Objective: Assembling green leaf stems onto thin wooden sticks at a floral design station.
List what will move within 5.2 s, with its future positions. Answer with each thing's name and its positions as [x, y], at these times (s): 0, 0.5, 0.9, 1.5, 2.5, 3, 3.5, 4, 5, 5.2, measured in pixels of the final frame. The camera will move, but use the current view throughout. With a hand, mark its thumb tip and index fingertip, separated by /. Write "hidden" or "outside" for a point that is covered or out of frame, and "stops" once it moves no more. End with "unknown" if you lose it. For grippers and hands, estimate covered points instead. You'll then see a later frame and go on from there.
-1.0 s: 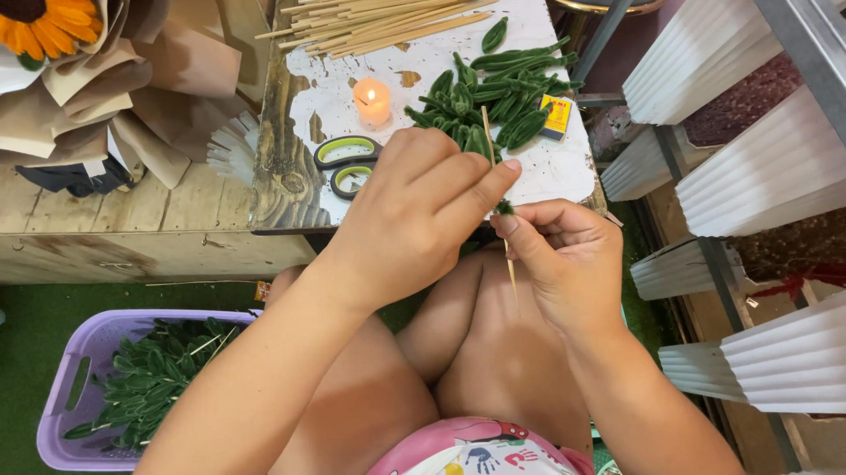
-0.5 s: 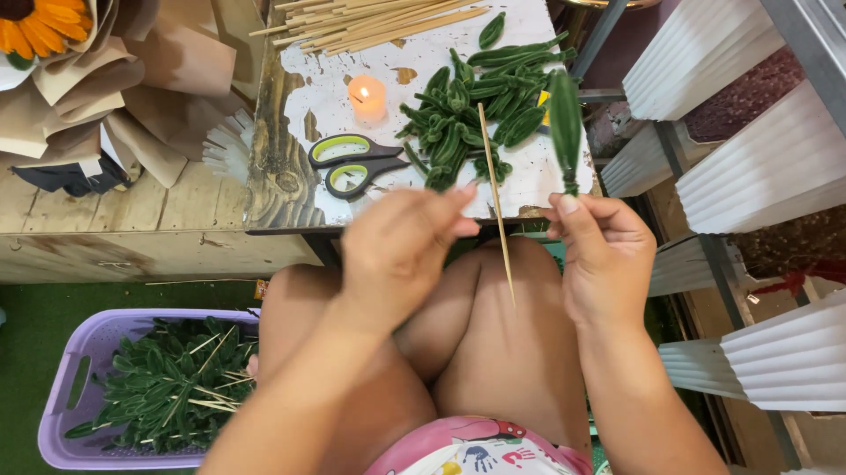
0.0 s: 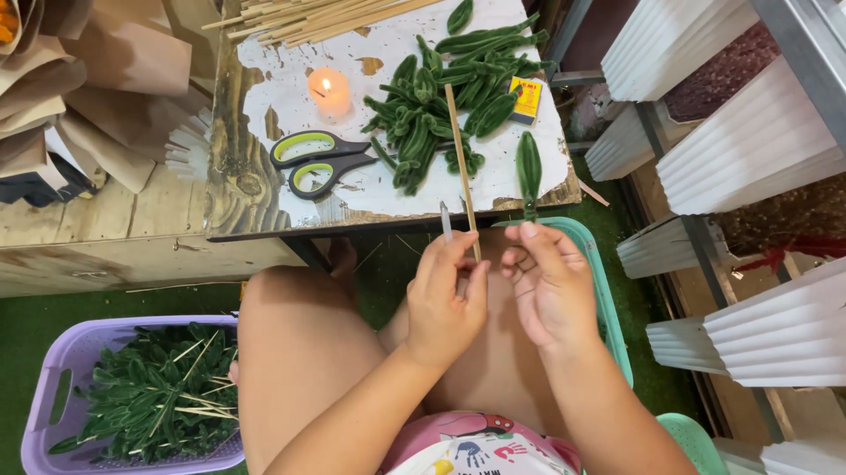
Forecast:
thin wooden stick: [464, 178] [495, 176] [453, 200] [461, 212] [481, 213] [482, 235] [482, 227] [483, 234] [494, 224] [494, 222]
fuzzy green leaf: [529, 169] [505, 171] [490, 180] [489, 179] [484, 177] [479, 181] [491, 177] [493, 174] [510, 167] [512, 165]
translucent glue stick: [447, 224] [445, 245] [412, 273] [416, 281] [426, 281] [408, 258] [359, 258] [249, 193] [301, 69] [303, 72]
left hand: [481, 260]/[475, 235] [475, 270]/[469, 261] [442, 300]/[437, 294] [441, 306]/[440, 303] [447, 301]/[447, 302] [443, 282]/[429, 287] [398, 274]/[392, 292] [296, 200]/[286, 212] [286, 30]/[303, 63] [289, 29]/[303, 67]
right hand: [527, 228]/[524, 232] [489, 243]/[488, 234] [473, 244]/[476, 231] [464, 250]/[470, 230] [467, 250]/[475, 220] [473, 262]/[477, 230] [473, 270]/[485, 237] [481, 256]/[486, 230] [489, 252]/[497, 227] [489, 249]/[497, 223]

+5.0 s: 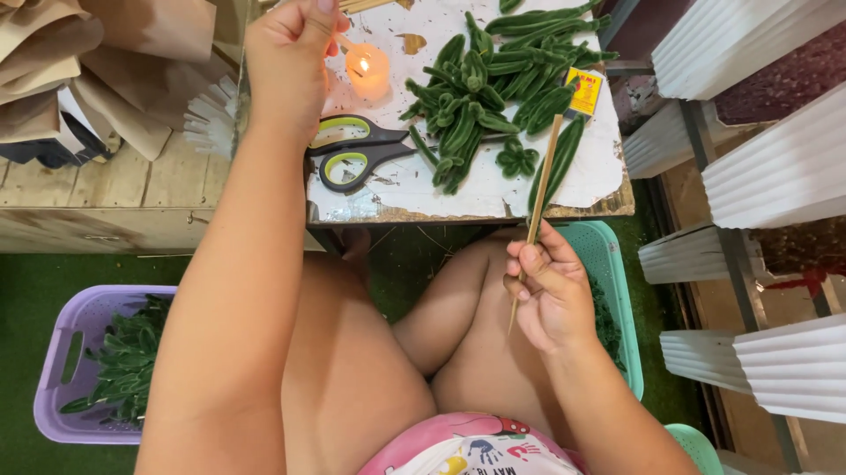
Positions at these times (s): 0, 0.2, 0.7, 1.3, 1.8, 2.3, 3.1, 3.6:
fuzzy green leaf: [556, 164] [559, 162] [541, 169] [538, 169] [539, 170] [543, 169] [540, 170] [536, 162]
translucent glue stick: [341, 40] [343, 44] [343, 46] [344, 45] [344, 45] [345, 45] [338, 27] [482, 211]
left hand: outside/[343, 32] outside/[343, 37] outside/[343, 38] outside/[348, 37] outside/[347, 34] outside/[346, 33] outside [502, 207]/[503, 187]

